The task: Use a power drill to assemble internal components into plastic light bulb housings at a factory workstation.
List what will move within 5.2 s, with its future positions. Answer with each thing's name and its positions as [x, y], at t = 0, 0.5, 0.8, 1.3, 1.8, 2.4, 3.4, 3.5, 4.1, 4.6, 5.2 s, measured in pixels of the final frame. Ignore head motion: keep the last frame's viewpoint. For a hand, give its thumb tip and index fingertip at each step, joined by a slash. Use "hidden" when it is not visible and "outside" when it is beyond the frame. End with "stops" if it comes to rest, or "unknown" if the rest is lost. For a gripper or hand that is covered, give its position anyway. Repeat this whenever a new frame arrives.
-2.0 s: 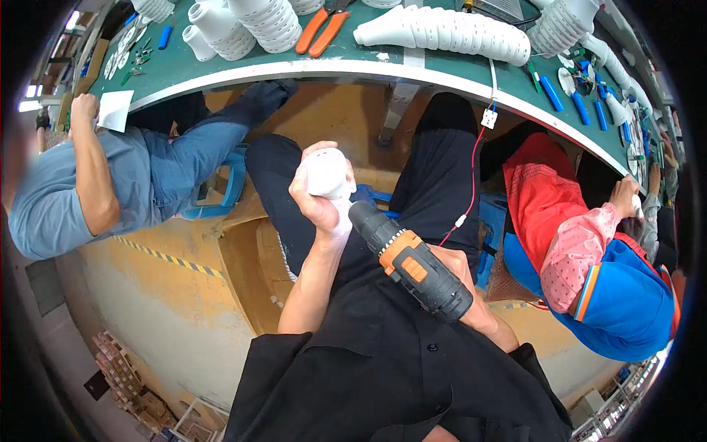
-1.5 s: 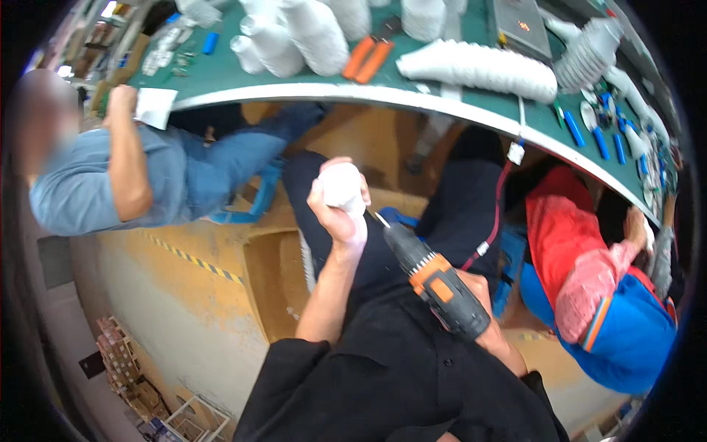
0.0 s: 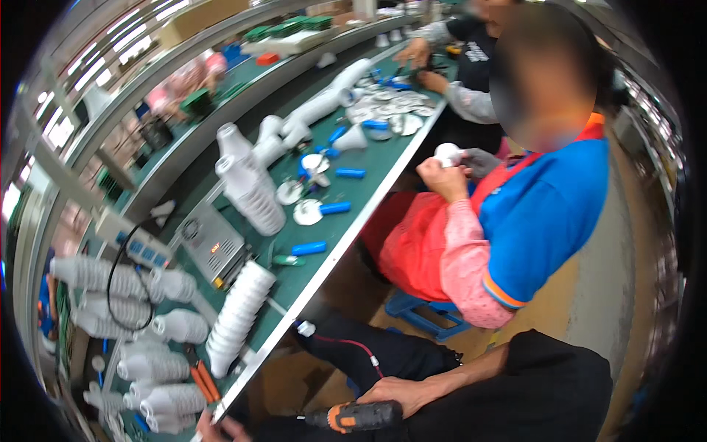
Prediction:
black and orange power drill: [353, 418] [391, 420] hidden hidden hidden [389, 413] [378, 416] [378, 416] [380, 405] [380, 413] [374, 412]
white plastic bulb housing: [221, 358] [219, 357] [219, 356] hidden hidden [225, 379] [222, 392] [221, 392] [274, 423] [302, 429] [297, 425]
left hand: [226, 419]/[207, 410] [247, 352]/[209, 343] [242, 347]/[204, 343] [239, 362]/[210, 353] [232, 358]/[207, 352] [241, 364]/[203, 362] [241, 380]/[200, 371] [241, 382]/[200, 372] [246, 433]/[255, 405] [274, 436]/[287, 414] [271, 433]/[278, 412]
right hand: [379, 423]/[364, 415] [387, 425]/[365, 422] [378, 421]/[361, 416] [364, 409]/[347, 400] [368, 420]/[346, 406] [385, 431]/[360, 419] [382, 423]/[364, 414] [381, 423]/[361, 414] [391, 404]/[377, 399] [392, 414]/[378, 408] [390, 418]/[376, 409]

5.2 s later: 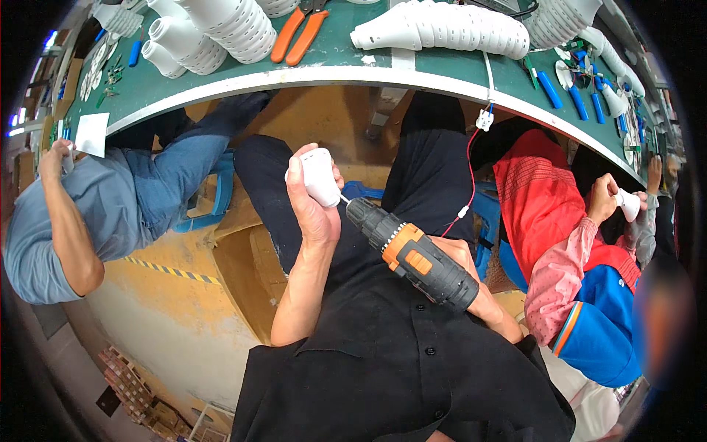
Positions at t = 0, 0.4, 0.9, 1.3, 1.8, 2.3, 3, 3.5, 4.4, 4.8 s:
black and orange power drill: [411, 254] [411, 254] [390, 250] [390, 243] [390, 245] [386, 245] [379, 236] [381, 237] [414, 259] [411, 256]
white plastic bulb housing: [320, 178] [324, 177] [306, 178] [313, 166] [312, 168] [311, 168] [312, 150] [307, 146] [324, 170] [319, 171]
left hand: [288, 160]/[320, 146] [297, 162]/[325, 146] [275, 166]/[306, 148] [282, 154]/[316, 136] [279, 157]/[312, 139] [281, 156]/[314, 140] [278, 147]/[310, 133] [309, 115]/[346, 99] [288, 162]/[326, 137] [285, 164]/[321, 138]
right hand: [416, 276]/[416, 253] [416, 276]/[418, 255] [405, 276]/[408, 259] [402, 273]/[407, 256] [401, 274]/[407, 257] [399, 276]/[405, 257] [386, 270]/[393, 246] [390, 268]/[398, 255] [414, 280]/[421, 267] [408, 274]/[414, 261]

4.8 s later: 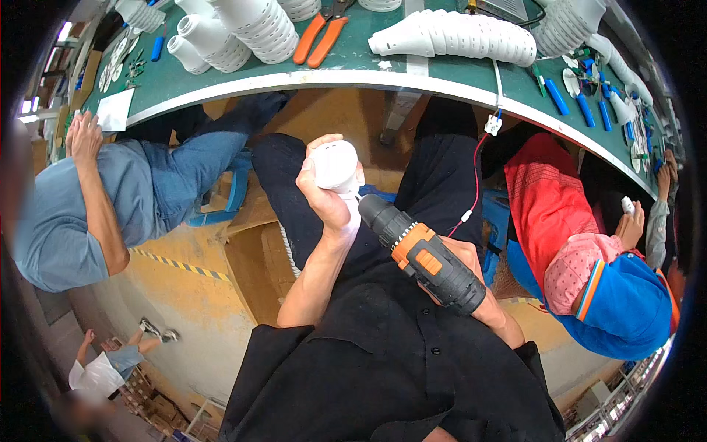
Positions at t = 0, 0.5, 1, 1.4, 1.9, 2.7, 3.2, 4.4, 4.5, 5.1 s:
black and orange power drill: [421, 253] [417, 250] [414, 250] [412, 256] [412, 256] [413, 248] [403, 254] [412, 251] [413, 248] [401, 244]
white plastic bulb housing: [336, 169] [338, 172] [333, 174] [329, 177] [323, 175] [335, 175] [320, 176] [182, 43] stops
left hand: [304, 161]/[338, 137] [306, 164]/[340, 141] [301, 167]/[337, 144] [295, 170]/[330, 146] [291, 168]/[327, 144] [300, 166]/[335, 146] [284, 167]/[321, 144] [169, 26]/[166, 24] [212, 29]/[209, 11] [400, 62]/[403, 18]

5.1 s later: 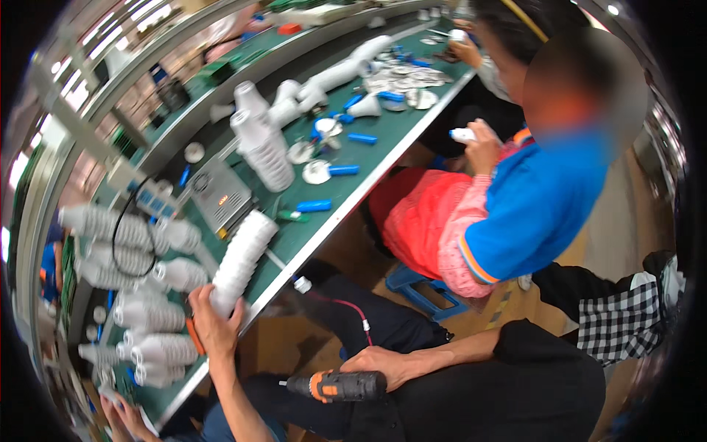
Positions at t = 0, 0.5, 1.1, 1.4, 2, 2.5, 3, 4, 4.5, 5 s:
black and orange power drill: [336, 387] [339, 378] [350, 368] [354, 377] [353, 377] [355, 377] [353, 379] stops
white plastic bulb housing: [222, 303] [204, 330] [274, 384] [276, 387] [273, 385] [270, 386] [270, 387] [276, 386] [273, 390] [271, 390]
left hand: [238, 303]/[211, 285] [216, 329]/[190, 321] [249, 384]/[264, 364] [251, 392]/[263, 367] [255, 396]/[258, 372] [253, 400]/[256, 373] [253, 402]/[256, 374] [264, 399]/[262, 375] [258, 404]/[258, 378] [255, 404]/[256, 377]

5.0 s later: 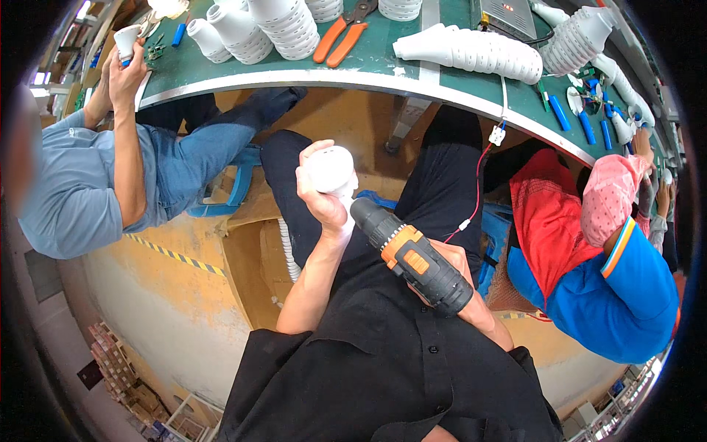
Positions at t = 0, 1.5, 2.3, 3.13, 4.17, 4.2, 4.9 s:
black and orange power drill: [411, 255] [408, 255] [411, 249] [420, 245] [414, 234] [414, 234] [408, 246]
white plastic bulb housing: [331, 172] hidden [342, 177] [328, 166] [211, 32] [210, 32] [197, 31]
right hand: [410, 275]/[413, 259] [410, 276]/[413, 258] [411, 269]/[412, 255] [417, 266]/[419, 258] [413, 257]/[412, 249] [413, 257]/[412, 249] [411, 267]/[417, 254]

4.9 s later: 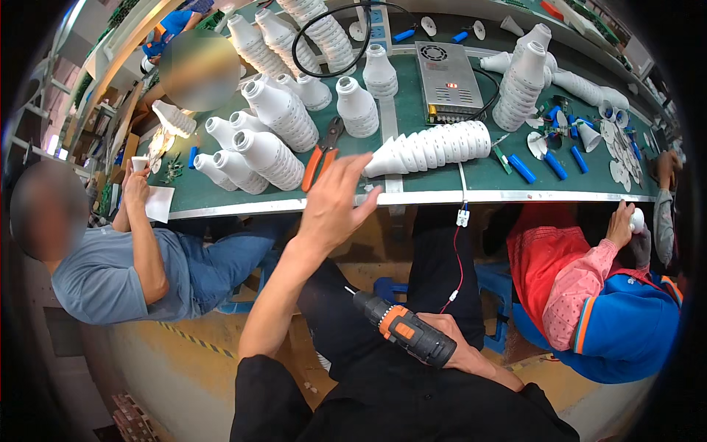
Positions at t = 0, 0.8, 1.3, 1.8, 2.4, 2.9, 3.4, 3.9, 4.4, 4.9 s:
black and orange power drill: [404, 328] [389, 328] [394, 311] [404, 324] [416, 339] [403, 342] stops
white plastic bulb housing: [379, 164] [355, 165] hidden hidden [321, 287] [316, 293] [322, 288] stops
left hand: [372, 189]/[368, 159] [362, 184]/[350, 142] [338, 166]/[314, 131] [403, 128]/[396, 90] [287, 266]/[332, 252] [287, 281]/[317, 263] [297, 280]/[324, 261] stops
right hand: [410, 345]/[413, 334] [403, 346]/[398, 327] [393, 334]/[401, 321] [391, 337]/[403, 321] [423, 367]/[424, 347] [409, 357]/[404, 350] [405, 354]/[408, 343] stops

